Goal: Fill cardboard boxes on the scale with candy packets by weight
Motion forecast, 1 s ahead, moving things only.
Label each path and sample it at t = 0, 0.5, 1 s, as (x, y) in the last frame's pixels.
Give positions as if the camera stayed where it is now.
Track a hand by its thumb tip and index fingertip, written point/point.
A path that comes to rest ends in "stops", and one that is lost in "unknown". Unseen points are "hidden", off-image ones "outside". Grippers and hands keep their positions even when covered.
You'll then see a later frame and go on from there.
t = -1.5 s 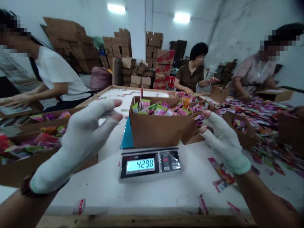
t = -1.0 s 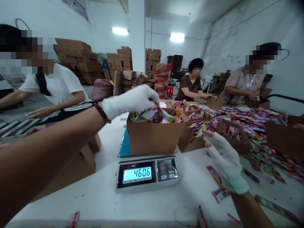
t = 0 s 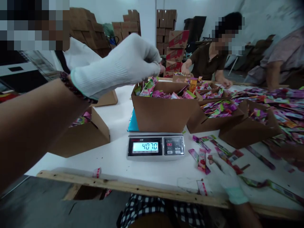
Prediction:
left hand: (160, 67)/(151, 75) (158, 87)/(156, 88) (155, 81)/(155, 75)

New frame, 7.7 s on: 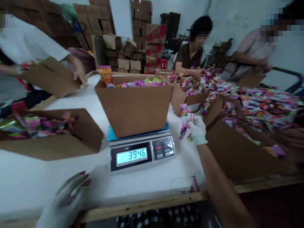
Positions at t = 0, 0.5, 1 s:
small bunch of pink candy packets: (185, 122) (154, 80) hidden
right hand: (189, 120)/(190, 119) (165, 68)/(163, 55) (177, 135)/(175, 134)

